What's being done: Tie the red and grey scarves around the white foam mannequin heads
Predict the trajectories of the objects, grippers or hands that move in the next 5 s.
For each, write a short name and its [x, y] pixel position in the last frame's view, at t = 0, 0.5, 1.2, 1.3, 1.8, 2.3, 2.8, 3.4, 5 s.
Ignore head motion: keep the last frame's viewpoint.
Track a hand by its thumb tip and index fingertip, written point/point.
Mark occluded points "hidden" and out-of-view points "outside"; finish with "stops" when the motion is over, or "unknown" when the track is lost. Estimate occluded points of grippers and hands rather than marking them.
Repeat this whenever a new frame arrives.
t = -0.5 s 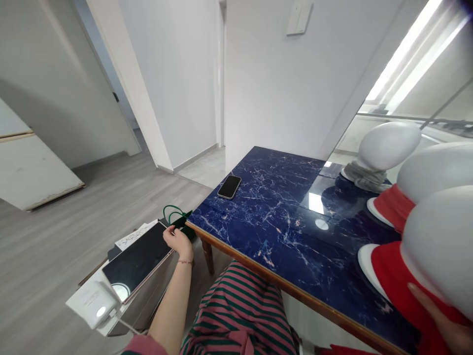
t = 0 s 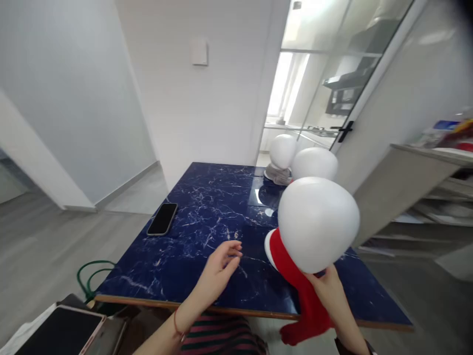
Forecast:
white foam mannequin head: [316, 225] [301, 218] [257, 197] [257, 198] [259, 202] [270, 204] [268, 204] [268, 204] [262, 201]
dark red scarf: [299, 284] [300, 279] [267, 251] [270, 252] [276, 267] [250, 255] [248, 268] [235, 229] [255, 260]
left hand: [237, 258]/[239, 245] [281, 245]/[278, 231] [243, 225]/[244, 218] [256, 244]/[265, 238] [272, 253]/[274, 240] [223, 250]/[232, 245] [243, 264]/[252, 266] [194, 214]/[203, 216] [231, 220]/[234, 219]
right hand: [303, 266]/[312, 257] [307, 249]/[314, 249] [268, 219]/[271, 219] [270, 219]/[272, 220] [274, 214]/[275, 213] [281, 211]/[280, 209] [261, 257]/[244, 242] [285, 256]/[279, 247] [256, 229]/[260, 218]

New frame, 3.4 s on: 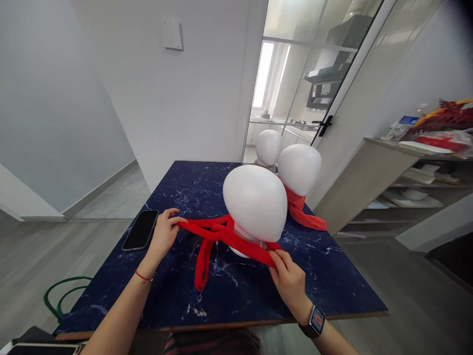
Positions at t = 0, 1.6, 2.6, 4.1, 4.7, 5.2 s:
white foam mannequin head: [254, 206] [249, 204] hidden [191, 168] stops
white foam mannequin head: [299, 172] [299, 172] [299, 172] [297, 177] [259, 181] [268, 184]
dark red scarf: [222, 235] [244, 264] [230, 261] [240, 270] stops
coral red scarf: [299, 211] [299, 211] [299, 211] [285, 207] [257, 229] [261, 228]
left hand: [176, 224]/[187, 224] [218, 225]/[221, 224] [212, 247]/[213, 236] [278, 205]/[274, 202] [256, 213]/[248, 199] [256, 219]/[249, 202]
right hand: [274, 260]/[268, 251] [244, 234]/[248, 220] unknown

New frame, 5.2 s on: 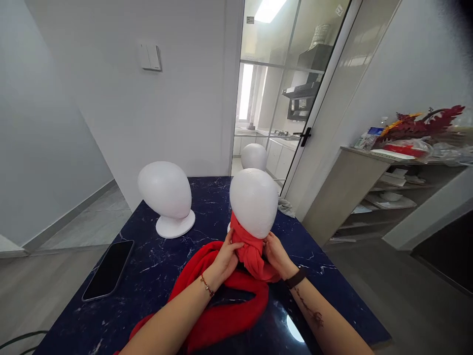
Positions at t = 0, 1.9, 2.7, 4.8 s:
white foam mannequin head: [253, 204] [259, 211] [256, 213] [212, 179]
coral red scarf: [251, 251] [231, 239] [196, 218] [213, 285]
left hand: [244, 244]/[236, 224] [225, 260]/[225, 253] [175, 214]/[173, 211] [211, 268]/[219, 266]
right hand: [260, 233]/[262, 230] [273, 229]/[277, 228] [269, 233]/[277, 217] [212, 202]/[222, 189]

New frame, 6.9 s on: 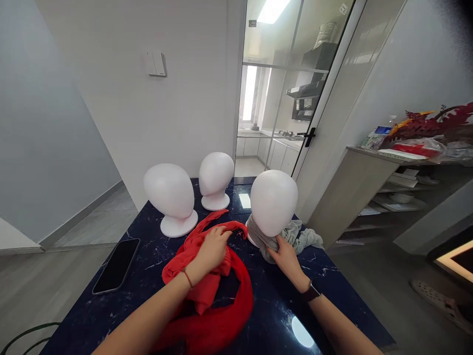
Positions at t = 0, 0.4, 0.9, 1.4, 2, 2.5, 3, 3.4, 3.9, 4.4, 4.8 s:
white foam mannequin head: [273, 204] [274, 207] [272, 205] [272, 206] [277, 206] [278, 206] [278, 206] [286, 207] stops
grey scarf: [277, 239] [285, 245] [278, 249] [277, 248] [274, 247] [277, 251] [273, 250] [258, 242] [265, 239] [254, 236] [277, 245]
left hand: [224, 245]/[235, 235] [269, 250]/[264, 236] [259, 257]/[265, 246] [263, 262]/[267, 257] [241, 242]/[243, 241] [268, 265]/[271, 256] [249, 248]/[250, 238] [229, 235]/[231, 234] [258, 261]/[266, 251] [251, 256]/[258, 252] [239, 246]/[246, 244]
right hand: [270, 245]/[268, 235] [270, 254]/[277, 245] [283, 232]/[285, 223] [278, 238]/[283, 227] [292, 230]/[295, 225] [285, 242]/[280, 244] [281, 241]/[278, 238] [296, 237]/[296, 238] [302, 249]/[304, 241] [268, 247]/[259, 233] [316, 260]/[308, 251]

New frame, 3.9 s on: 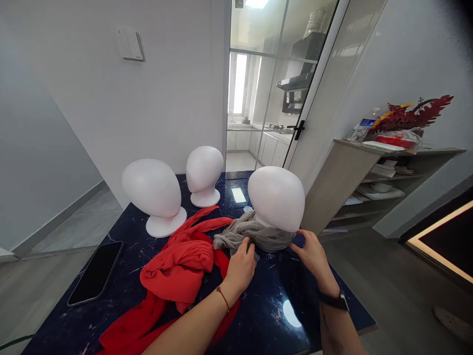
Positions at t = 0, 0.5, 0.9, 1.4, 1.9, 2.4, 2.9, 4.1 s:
white foam mannequin head: [276, 200] [276, 200] [276, 200] [276, 200] [271, 201] [277, 165] [237, 179] [206, 199]
grey scarf: [255, 235] [244, 232] [267, 240] [284, 263] [290, 253] [249, 238] [222, 271] [214, 268]
left hand: [249, 257]/[256, 246] [242, 252]/[248, 248] [229, 242]/[236, 240] [227, 237]/[229, 232] [232, 246]/[234, 245] [206, 255]/[205, 256] [178, 329]/[191, 332] [160, 264]/[164, 257]
right hand: [292, 242]/[293, 234] [258, 242]/[249, 229] [304, 253]/[297, 244] [285, 240]/[286, 230] [259, 226]/[271, 216] [271, 195]/[267, 189] [231, 202]/[240, 193] unknown

